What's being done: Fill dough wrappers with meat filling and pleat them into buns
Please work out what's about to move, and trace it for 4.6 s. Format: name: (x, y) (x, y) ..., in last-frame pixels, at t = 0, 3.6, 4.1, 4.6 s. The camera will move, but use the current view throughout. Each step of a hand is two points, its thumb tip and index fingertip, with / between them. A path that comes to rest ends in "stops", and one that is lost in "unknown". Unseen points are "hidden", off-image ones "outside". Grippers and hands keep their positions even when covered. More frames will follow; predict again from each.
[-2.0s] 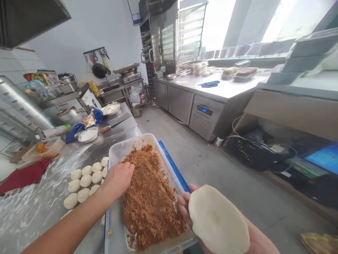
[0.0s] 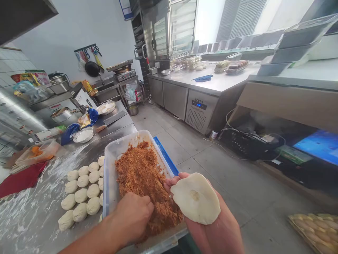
dough wrapper made into a filled bun: (195, 198) (159, 208) (157, 209) (183, 200)
right hand: (202, 182)/(184, 176) (166, 182)/(154, 180) (164, 181)/(153, 181) (181, 186)/(174, 173)

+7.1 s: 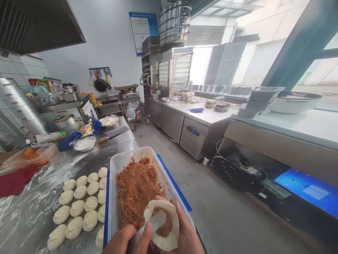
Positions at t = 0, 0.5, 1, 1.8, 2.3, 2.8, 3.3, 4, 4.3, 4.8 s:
dough wrapper made into a filled bun: (162, 224) (163, 240) outside outside outside outside outside outside outside outside
right hand: (171, 199)/(159, 198) (172, 209)/(156, 205) unknown

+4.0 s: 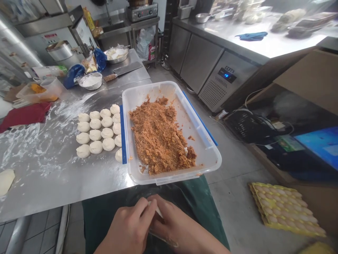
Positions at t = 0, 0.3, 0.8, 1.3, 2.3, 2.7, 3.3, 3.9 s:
metal filling spatula: (163, 238) (156, 230) (162, 243) (160, 237) (162, 241) (162, 233) (163, 237) (161, 239)
left hand: (145, 217)/(156, 208) (146, 211)/(155, 198) (145, 215)/(156, 203) (143, 214)/(155, 203) (145, 213)/(157, 201) (143, 213)/(158, 197) stops
right hand: (150, 220)/(151, 217) (155, 212)/(148, 204) (151, 206)/(147, 207) (151, 214)/(147, 212) (156, 186)/(149, 206) (156, 185)/(149, 208) (155, 185)/(147, 209) (156, 184)/(146, 205)

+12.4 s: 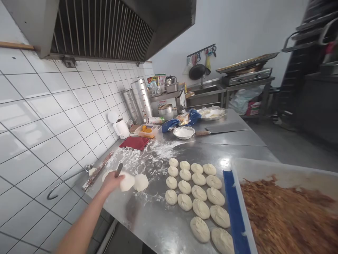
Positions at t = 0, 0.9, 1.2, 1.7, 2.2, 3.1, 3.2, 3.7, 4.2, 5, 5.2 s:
metal filling spatula: (118, 171) (137, 207) (146, 225) outside outside outside outside outside outside outside outside
flat round dough wrapper: (127, 182) (165, 239) (172, 241) (178, 246) (180, 249) (181, 253) outside (180, 246) stops
left hand: (126, 174)/(123, 177) (153, 221)/(148, 216) outside/(165, 229) (174, 253)/(172, 239) outside/(175, 244) outside outside/(176, 253) outside outside outside outside/(171, 247)

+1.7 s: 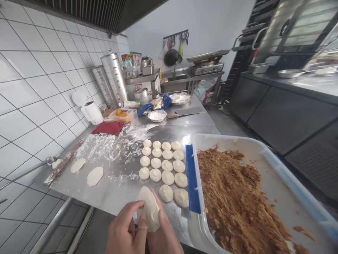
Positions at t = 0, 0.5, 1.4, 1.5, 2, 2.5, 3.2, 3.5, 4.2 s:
metal filling spatula: (142, 228) (137, 237) (134, 230) (139, 236) (147, 252) outside (149, 246) (143, 241) hidden
left hand: (146, 215)/(145, 205) (142, 232)/(147, 208) (142, 224)/(146, 216) (144, 227)/(147, 214) (140, 226)/(150, 220) (140, 230)/(150, 218) (141, 222)/(147, 218) (141, 219)/(143, 211) (144, 216)/(147, 202)
right hand: (163, 207)/(152, 193) (168, 199)/(151, 194) (168, 197)/(151, 196) (166, 199)/(150, 198) (159, 210)/(149, 202) (149, 221)/(144, 203) (151, 219)/(147, 202) (153, 211)/(147, 208) (156, 206)/(152, 201)

